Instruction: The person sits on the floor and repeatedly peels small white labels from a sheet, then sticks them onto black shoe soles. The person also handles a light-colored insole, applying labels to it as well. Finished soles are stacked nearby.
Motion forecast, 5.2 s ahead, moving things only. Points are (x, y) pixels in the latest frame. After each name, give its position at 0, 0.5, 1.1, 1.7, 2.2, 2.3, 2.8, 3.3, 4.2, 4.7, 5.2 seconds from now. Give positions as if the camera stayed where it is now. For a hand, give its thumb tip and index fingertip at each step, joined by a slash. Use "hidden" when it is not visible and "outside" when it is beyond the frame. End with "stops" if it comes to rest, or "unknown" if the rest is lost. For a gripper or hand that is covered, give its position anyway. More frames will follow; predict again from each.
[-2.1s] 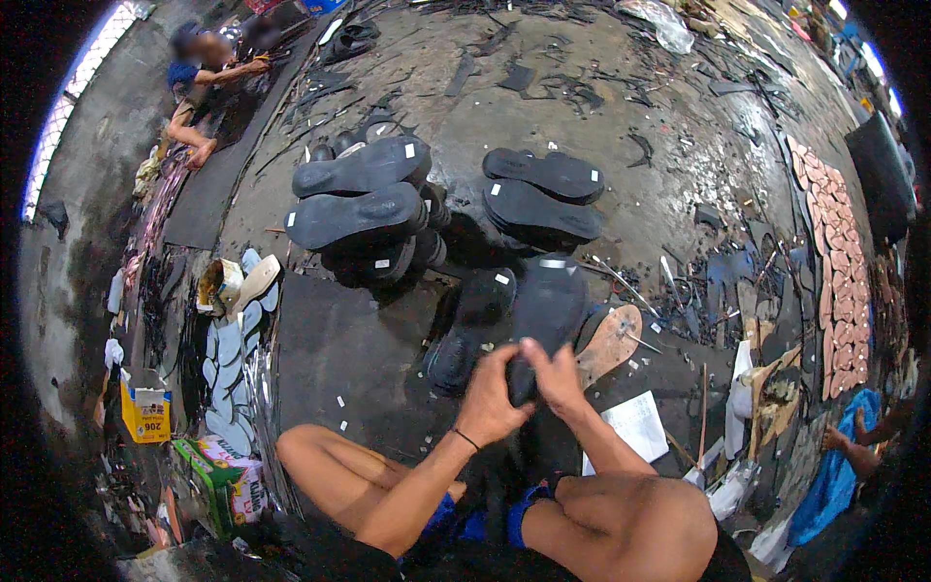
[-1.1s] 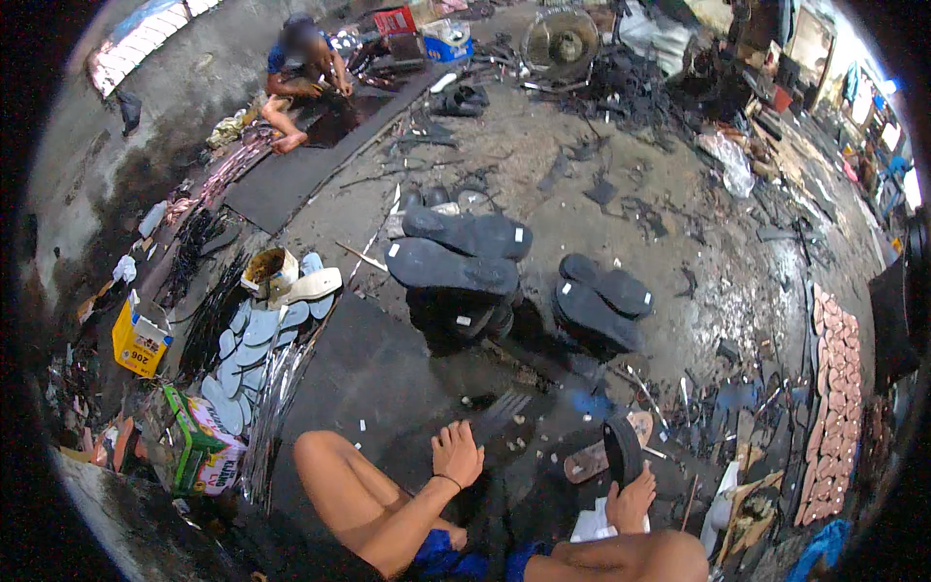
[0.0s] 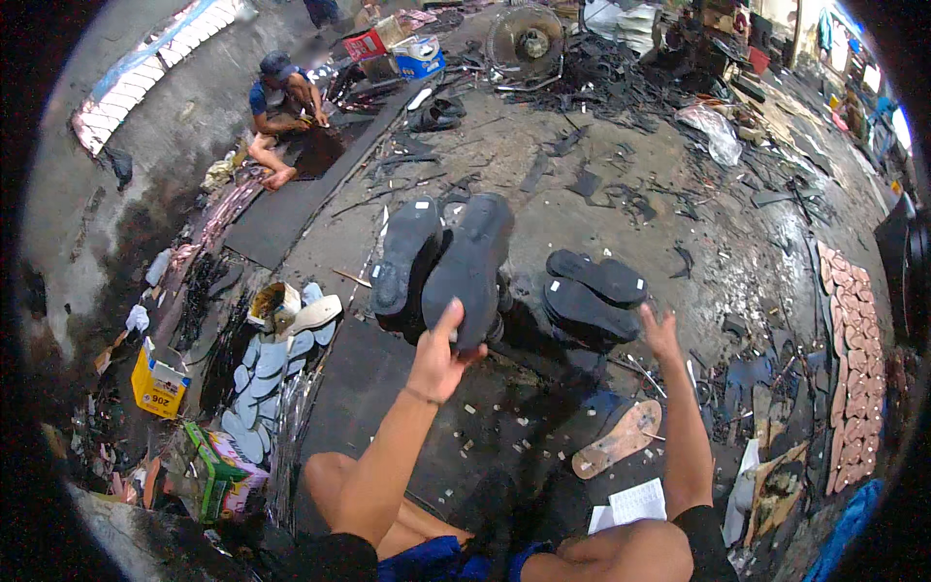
tan insole template: (617, 439) (617, 439) (617, 439) (642, 441) (590, 435) (585, 430) (553, 428) (553, 428) (563, 435) (565, 432) (572, 430)
stack of black soles: (589, 310) (554, 343) (490, 417) (574, 422) (519, 391) stops
left hand: (462, 305)/(476, 307) (531, 390)/(528, 392) (486, 440)/(466, 406) (569, 454)/(552, 410) (551, 472)/(548, 435) (540, 468)/(545, 443) (531, 473)/(530, 450) stops
right hand: (643, 306)/(664, 304) (593, 377)/(594, 377) (665, 401)/(669, 395) (662, 425)/(676, 418) (631, 417)/(634, 405) (622, 409)/(622, 397) (594, 403)/(598, 395) (583, 399)/(588, 397) (617, 421)/(621, 416) (606, 415)/(612, 410) (554, 451)/(559, 448)

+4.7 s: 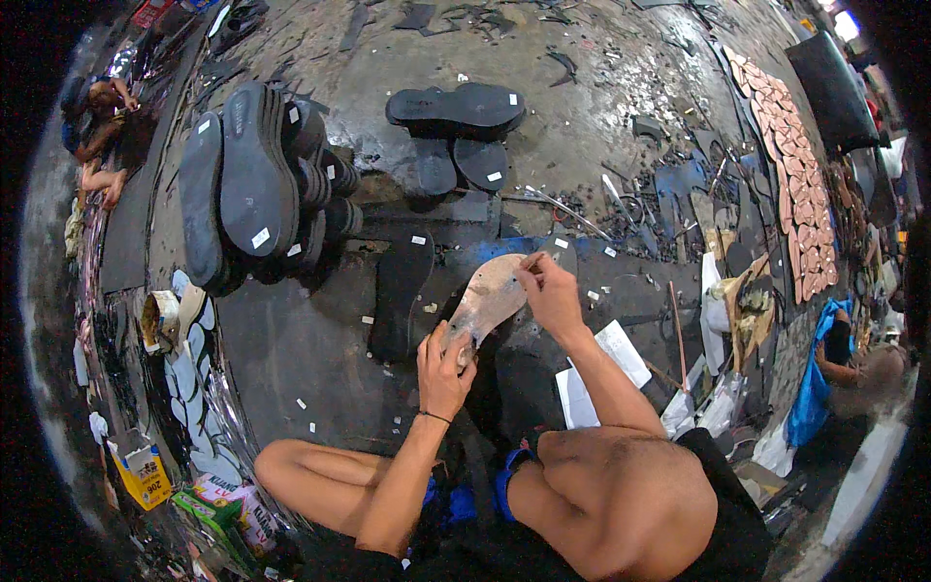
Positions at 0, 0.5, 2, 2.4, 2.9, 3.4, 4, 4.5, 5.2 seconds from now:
tan insole template: (484, 306) (493, 299) (455, 291) (487, 303) (486, 302) (489, 300) (487, 313) stops
stack of black soles: (400, 295) (400, 295) (400, 295) (400, 295) (400, 295) (400, 295) (348, 282) (440, 292) (184, 187)
left hand: (470, 361)/(465, 337) (469, 359)/(463, 335) (449, 347)/(434, 322) (479, 359)/(466, 335) (481, 357)/(466, 332) (469, 352)/(454, 326) (430, 297)/(374, 268) (452, 319)/(418, 304) (172, 198)/(195, 191)
right hand: (524, 269)/(530, 261) (481, 331)/(486, 325) (495, 313)/(499, 309) (534, 274)/(535, 259) (513, 267)/(518, 260) (483, 327)/(489, 322) (516, 291)/(525, 288) (538, 229)/(541, 227) (496, 119)/(511, 131)

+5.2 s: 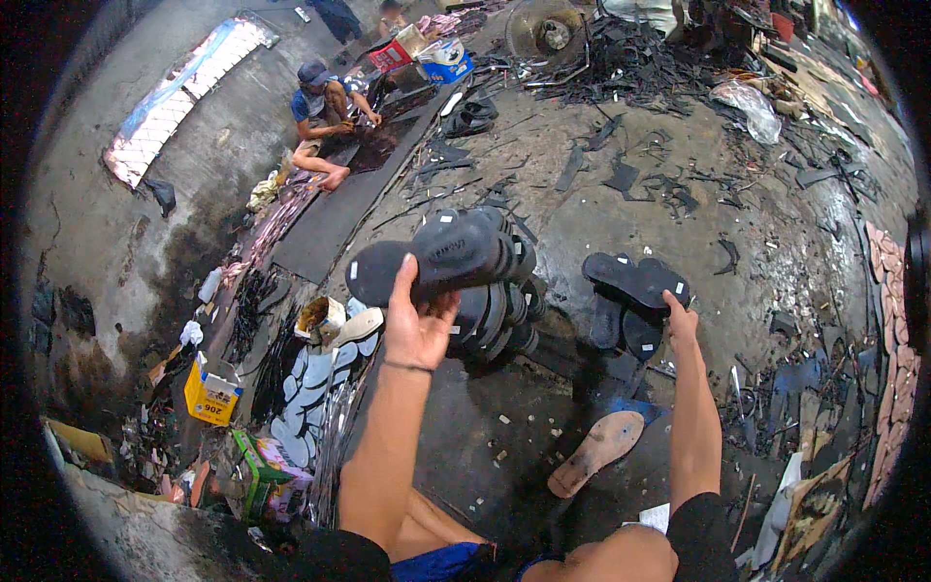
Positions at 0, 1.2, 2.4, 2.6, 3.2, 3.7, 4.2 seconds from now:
tan insole template: (596, 453) (713, 406) (608, 444) (620, 439) (591, 423) (611, 445) (613, 445)
stack of black soles: (429, 262) (449, 280) stops
stack of black soles: (636, 279) (616, 429) (574, 395) stops
left hand: (414, 262)/(430, 265) (603, 449)/(593, 408) (572, 486)/(578, 460) (571, 486)/(573, 459) (554, 464)/(555, 438) (572, 490)/(574, 464) (565, 484)/(571, 458)
right hand: (664, 294)/(674, 306) (738, 405)/(761, 381) (642, 414)/(648, 410) (597, 439)/(603, 434) (659, 418)/(663, 411) (644, 415)/(646, 411) (579, 467)/(583, 461)

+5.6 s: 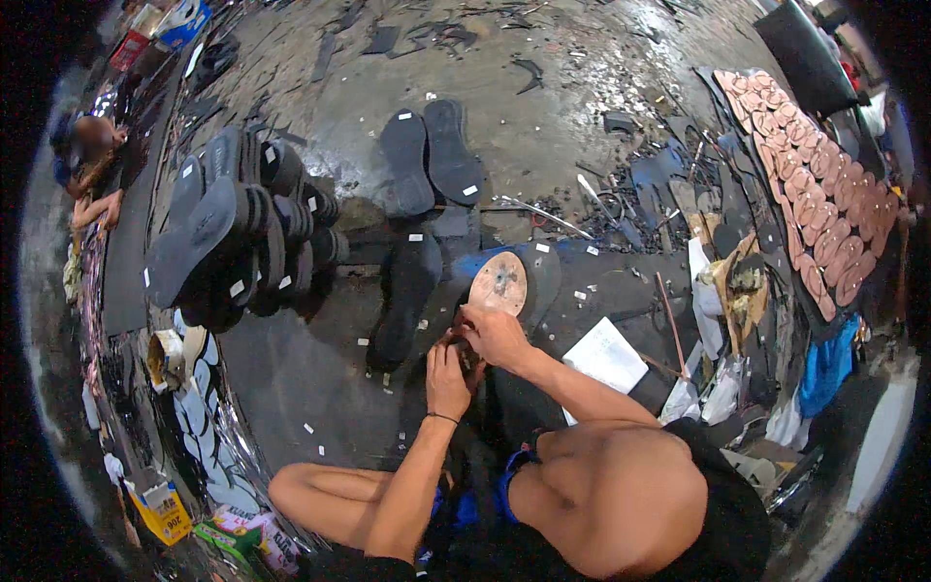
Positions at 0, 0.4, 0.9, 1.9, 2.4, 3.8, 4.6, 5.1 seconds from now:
tan insole template: (493, 298) (405, 275) (493, 298) (410, 277) (479, 309) stops
stack of black soles: (403, 300) (403, 300) (403, 300) (403, 300) (454, 261) (204, 134) (200, 154) (198, 163)
stack of black soles: (452, 153) (452, 153) (452, 153) (452, 153) (452, 153) (452, 153) (451, 146) (444, 306)
stack of black soles: (406, 163) (406, 163) (406, 163) (406, 163) (406, 163) (406, 163) (392, 164) (422, 317)
left hand: (480, 363)/(460, 336) (420, 333)/(400, 312) (482, 356)/(468, 332) (415, 335)/(391, 314) (439, 312)/(392, 283) (246, 261)/(203, 233) (401, 188)/(384, 180) (418, 337)/(395, 297)
right hand: (467, 320)/(470, 312) (514, 274)/(514, 269) (514, 252)/(514, 241) (494, 302)/(502, 297) (483, 323)/(490, 313) (237, 101)/(281, 79) (448, 186)/(466, 180) (465, 322)/(449, 301)

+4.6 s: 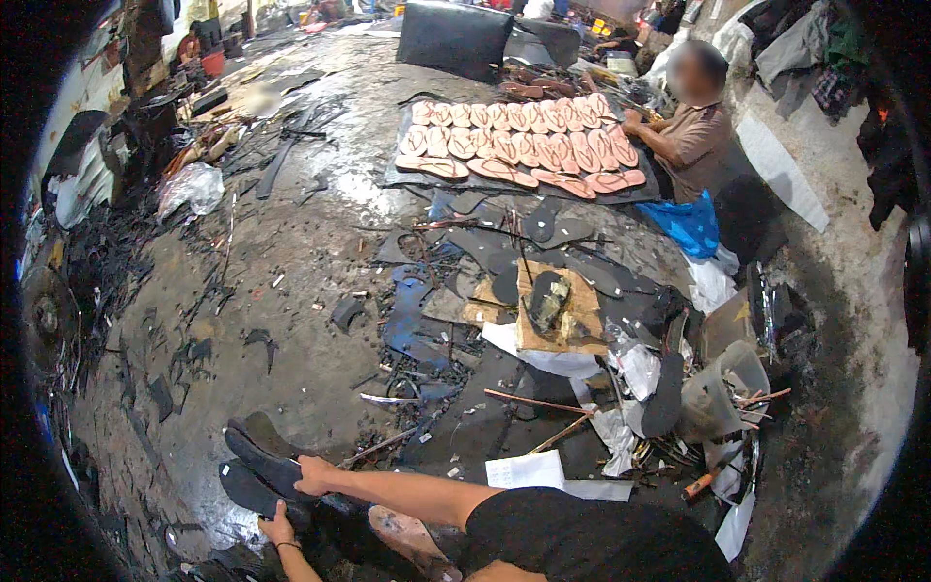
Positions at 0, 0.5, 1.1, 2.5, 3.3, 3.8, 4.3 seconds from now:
tan insole template: (410, 541) (410, 541) (388, 496) (412, 529) (352, 558) (413, 524) (410, 518)
stack of black soles: (268, 458) (384, 567) hidden hidden hidden hidden hidden
stack of black soles: (256, 493) outside (355, 565) outside stops
left hand: (279, 505)/(265, 506) outside outside (455, 565)/(428, 562) outside/(376, 581) (452, 563)/(422, 557) (449, 563)/(423, 563)
right hand: (298, 485)/(303, 464) (408, 560)/(383, 561) (384, 487)/(378, 469) (384, 505)/(382, 498) (399, 494)/(394, 489) (387, 486)/(382, 479) (411, 559)/(413, 552)

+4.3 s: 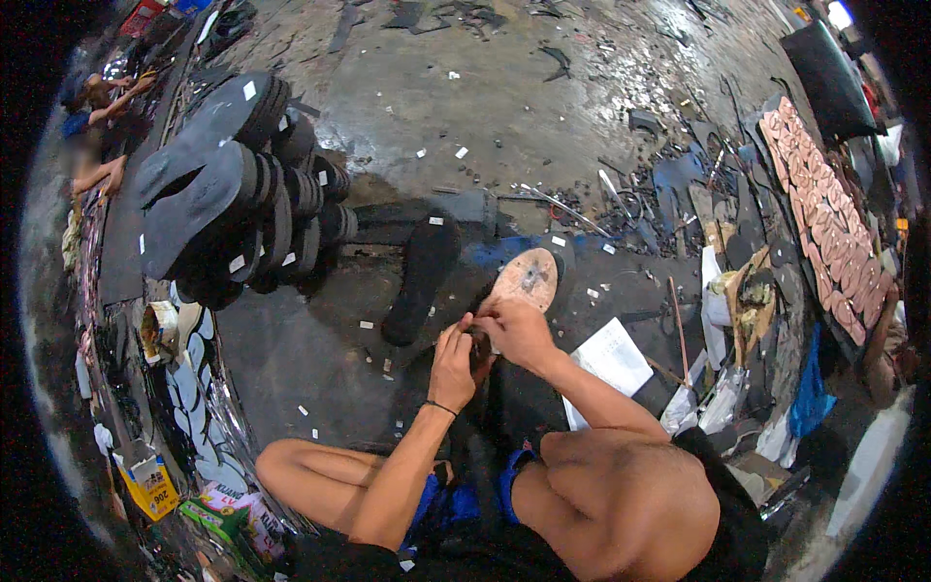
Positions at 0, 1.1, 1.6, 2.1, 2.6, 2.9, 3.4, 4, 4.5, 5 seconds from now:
tan insole template: (518, 292) (516, 296) (521, 289) (447, 259) (517, 294) (519, 294) (519, 289) (614, 307) (695, 360) (695, 360)
white label sheet: (611, 362) (611, 362) (611, 362) (611, 362) (611, 362) (611, 362) (611, 362) (611, 362) (599, 370) (578, 282)
stack of black soles: (420, 276) (420, 276) (420, 276) (420, 276) (420, 276) (420, 276) (420, 276) (420, 276) (450, 277) (465, 291)
left hand: (487, 356)/(475, 332) (492, 350)/(485, 321) (491, 344)/(475, 325) (446, 324)/(425, 293) (493, 351)/(484, 321) (492, 350)/(485, 323) (492, 343)/(476, 322) (478, 321)/(447, 282) (447, 322)/(426, 282) (554, 319)/(547, 302)
right hand: (482, 319)/(487, 316) (559, 267)/(562, 258) (485, 310)/(486, 301) (558, 274)/(561, 268) (558, 270)/(559, 263) (550, 258)/(555, 255) (498, 317)/(502, 312) (608, 300)/(604, 292) (621, 351)/(631, 342) (622, 278)/(629, 262)

